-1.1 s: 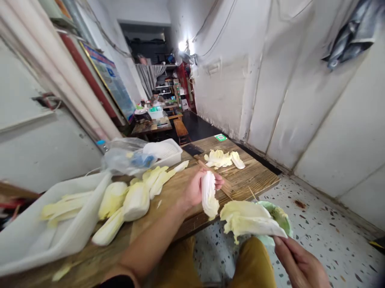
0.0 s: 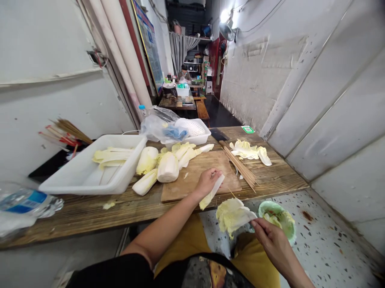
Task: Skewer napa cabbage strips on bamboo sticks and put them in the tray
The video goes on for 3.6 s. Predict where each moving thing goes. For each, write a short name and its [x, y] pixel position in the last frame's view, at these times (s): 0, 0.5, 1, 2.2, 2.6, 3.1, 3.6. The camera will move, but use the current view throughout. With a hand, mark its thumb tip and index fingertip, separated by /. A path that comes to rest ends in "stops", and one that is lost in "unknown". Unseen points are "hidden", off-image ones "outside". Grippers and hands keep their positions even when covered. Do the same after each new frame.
bamboo skewer with cabbage leaves: [235, 216] [239, 223] [241, 225] [247, 230] [248, 232] [253, 234] [256, 239]
broad napa cabbage strip: [212, 192] [219, 203] [220, 201] [224, 202] [226, 204] [233, 201] [235, 208]
left hand: [223, 172]/[221, 177] [231, 189]/[229, 189] [233, 190]/[232, 192] [238, 195]/[235, 197] [241, 198]/[237, 198] [242, 197]/[236, 204] [247, 205]/[245, 209]
right hand: [252, 221]/[252, 233] [257, 230]/[256, 240] [262, 230]/[261, 243] [269, 236]/[263, 243] [270, 238]/[264, 242] [280, 247]/[271, 248] [283, 254]/[272, 255]

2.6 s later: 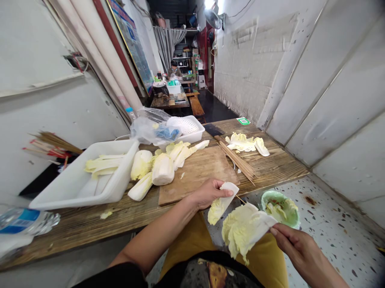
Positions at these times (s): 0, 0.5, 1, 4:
bamboo skewer with cabbage leaves: [247, 228] [252, 230] [255, 235] [270, 192]
broad napa cabbage strip: [222, 202] [228, 199] [230, 206] hidden
left hand: [236, 195]/[233, 195] [237, 194]/[232, 201] [242, 202]/[241, 206] [234, 193]/[233, 183]
right hand: [269, 233]/[264, 237] [279, 241]/[271, 243] [283, 249]/[272, 249] [288, 215]/[286, 207]

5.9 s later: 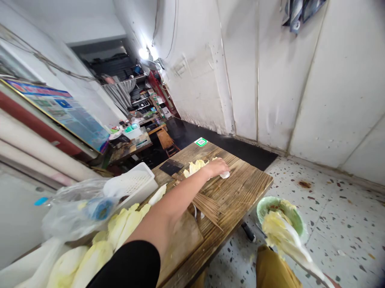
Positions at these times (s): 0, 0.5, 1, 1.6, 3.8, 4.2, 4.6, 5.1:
bamboo skewer with cabbage leaves: hidden hidden outside outside outside [163, 281] [147, 259] [153, 255]
narrow napa cabbage strip: hidden [223, 160] outside outside outside [133, 273] [136, 238] [142, 238]

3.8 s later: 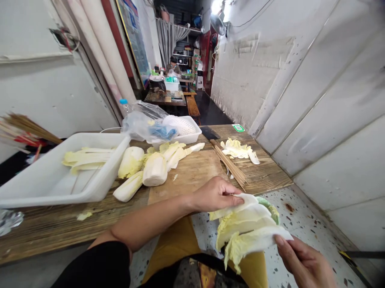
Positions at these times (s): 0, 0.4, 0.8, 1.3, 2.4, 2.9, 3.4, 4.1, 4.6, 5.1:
bamboo skewer with cabbage leaves: [250, 232] [243, 187] [202, 179] [199, 180] [202, 179] [198, 179] [202, 178] [217, 177] [221, 181] [221, 183]
narrow napa cabbage strip: [235, 205] [210, 178] [196, 163] [194, 167] [197, 168] [194, 167] [195, 165] [211, 159] [215, 163] [216, 165]
left hand: [246, 203]/[246, 204] [224, 171]/[223, 157] [189, 166]/[199, 165] [189, 165]/[195, 167] [193, 166]/[192, 168] [190, 167]/[193, 168] [186, 169]/[195, 170] [202, 166]/[208, 165] [205, 169]/[213, 169] [208, 171]/[216, 171]

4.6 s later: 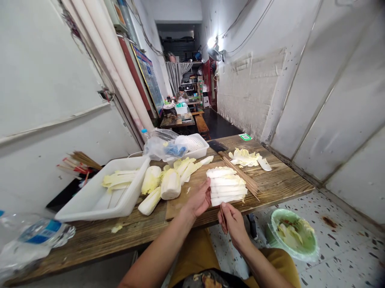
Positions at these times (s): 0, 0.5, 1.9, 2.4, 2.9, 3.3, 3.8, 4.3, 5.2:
bamboo skewer with cabbage leaves: [227, 189] [227, 190] [225, 193] [231, 198] [245, 199] [235, 197] [235, 196] [232, 191] [232, 221]
narrow napa cabbage strip: [221, 172] [222, 174] [221, 178] [215, 174] [212, 178] stops
left hand: [211, 178]/[219, 177] [213, 180]/[221, 180] [215, 184]/[221, 185] [208, 179]/[207, 179] [208, 181]/[203, 176] [227, 195]/[227, 192] [225, 189]/[223, 187] [216, 175]/[218, 175] [237, 205]/[240, 199]
right hand: [222, 202]/[220, 220] [226, 194]/[219, 213] [224, 194]/[215, 204] [222, 206]/[224, 220] [236, 211]/[240, 222] [225, 210]/[229, 221] [224, 207]/[226, 217] [255, 193]/[251, 193] [244, 207]/[240, 212]

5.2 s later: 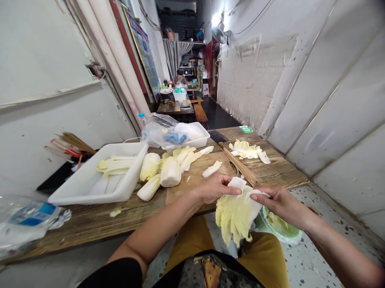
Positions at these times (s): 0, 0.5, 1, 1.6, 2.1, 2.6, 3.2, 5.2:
bamboo skewer with cabbage leaves: [238, 210] [255, 250] [244, 281] [247, 270] [247, 263] [246, 269] [246, 270] [100, 146]
left hand: [245, 195]/[245, 190] [250, 242]/[261, 245] outside/[245, 286] [240, 284]/[253, 267] outside/[254, 283] outside/[247, 278] [235, 287]/[244, 276] [82, 146]/[94, 143]
right hand: [251, 198]/[245, 202] [263, 255]/[249, 225] outside/[243, 280] outside/[257, 274] outside/[251, 272] outside/[252, 277] outside/[250, 281] unknown

